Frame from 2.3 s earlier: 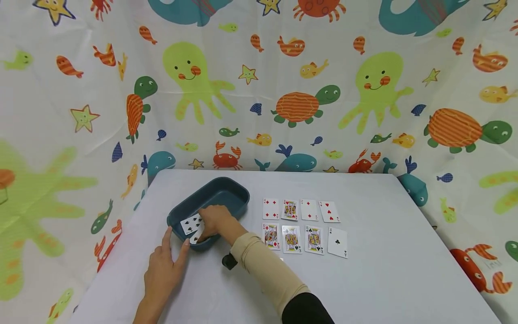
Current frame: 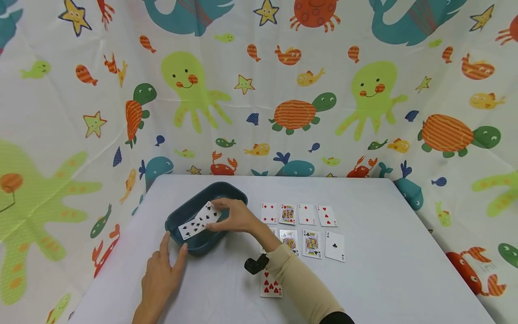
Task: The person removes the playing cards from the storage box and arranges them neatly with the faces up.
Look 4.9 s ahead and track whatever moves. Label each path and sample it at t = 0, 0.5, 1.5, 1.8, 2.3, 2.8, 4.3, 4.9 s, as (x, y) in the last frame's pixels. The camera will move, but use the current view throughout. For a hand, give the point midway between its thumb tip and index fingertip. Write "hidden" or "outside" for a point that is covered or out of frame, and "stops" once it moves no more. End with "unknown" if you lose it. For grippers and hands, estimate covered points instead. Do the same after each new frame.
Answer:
five of spades playing card: (209, 214) (221, 218) (274, 242) (285, 255) (293, 274) (294, 278) (293, 271) (293, 271)
right hand: (204, 216) (219, 220) (275, 247) (285, 260) (291, 277) (290, 282) (213, 231) (190, 223)

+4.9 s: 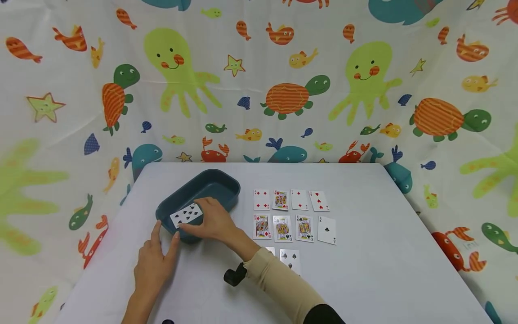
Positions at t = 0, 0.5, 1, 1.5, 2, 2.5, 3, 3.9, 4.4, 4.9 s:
eight of spades playing card: (186, 215) (185, 215) (184, 214) (182, 216) (179, 216) (177, 218) (177, 218) (179, 209) (193, 215) (232, 222)
right hand: (182, 215) (177, 212) (174, 212) (174, 216) (173, 217) (172, 218) (172, 218) (171, 207) (185, 212) (224, 221)

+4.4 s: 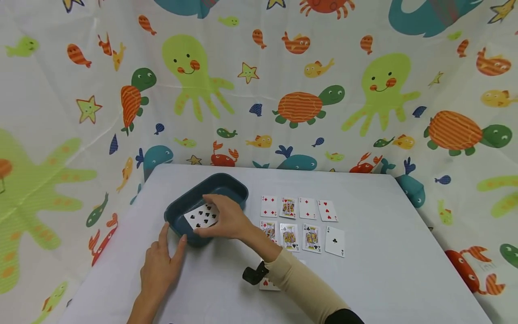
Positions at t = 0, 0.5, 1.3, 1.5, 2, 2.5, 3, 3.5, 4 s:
eight of spades playing card: (202, 218) (240, 227) (298, 251) (306, 259) (317, 274) (324, 283) stops
right hand: (194, 214) (232, 226) (290, 252) (299, 259) (311, 277) (316, 287) (315, 287) (316, 286) (308, 252)

